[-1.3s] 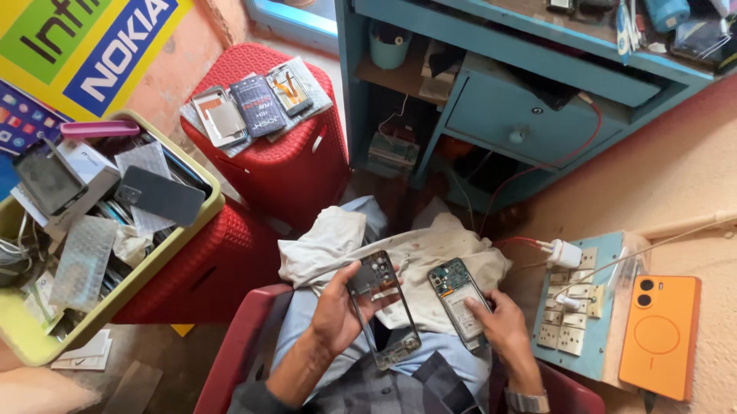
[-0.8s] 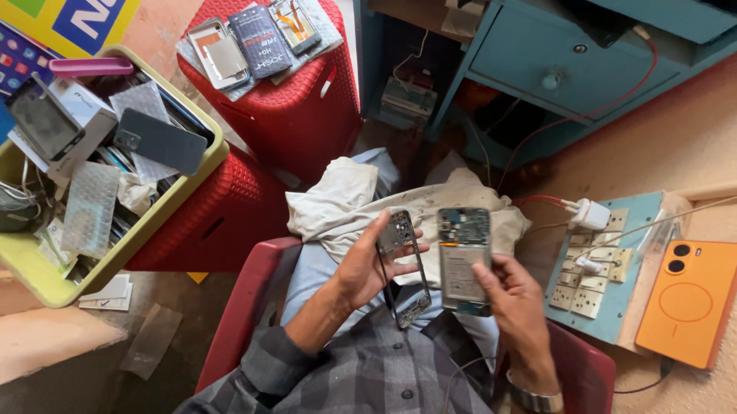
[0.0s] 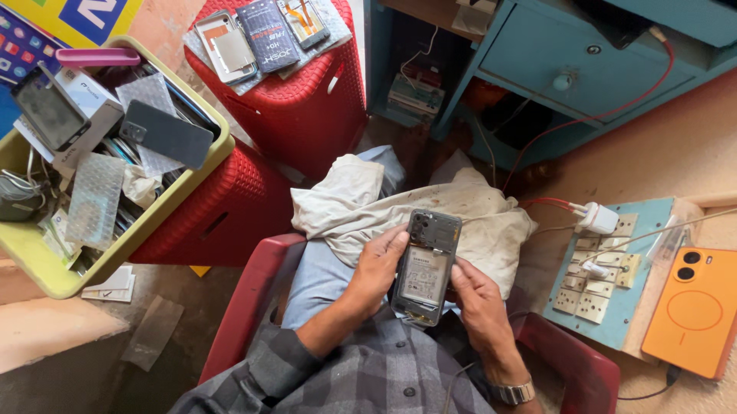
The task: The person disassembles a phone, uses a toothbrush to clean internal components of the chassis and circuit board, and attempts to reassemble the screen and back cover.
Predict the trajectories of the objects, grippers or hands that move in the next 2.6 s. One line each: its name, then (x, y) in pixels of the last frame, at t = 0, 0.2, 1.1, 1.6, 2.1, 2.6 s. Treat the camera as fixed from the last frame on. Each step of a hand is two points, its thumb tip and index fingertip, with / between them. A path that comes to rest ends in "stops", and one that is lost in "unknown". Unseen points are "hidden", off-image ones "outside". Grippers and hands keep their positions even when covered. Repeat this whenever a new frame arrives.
black phone midframe: (427, 267) (428, 266) (430, 286) (418, 270) (449, 210) (442, 202)
phone body with battery and circuit board: (426, 271) (427, 271) (428, 291) (417, 277) (447, 217) (441, 208)
left hand: (408, 234)/(422, 224) (409, 237)/(421, 229) (414, 257)/(428, 251) (396, 229)/(409, 230) (416, 268)/(428, 266) (413, 263)/(426, 262)
right hand: (454, 270)/(437, 257) (455, 266)/(437, 255) (467, 264)/(457, 252) (451, 263)/(435, 252) (468, 241)/(452, 237) (457, 259)/(441, 257)

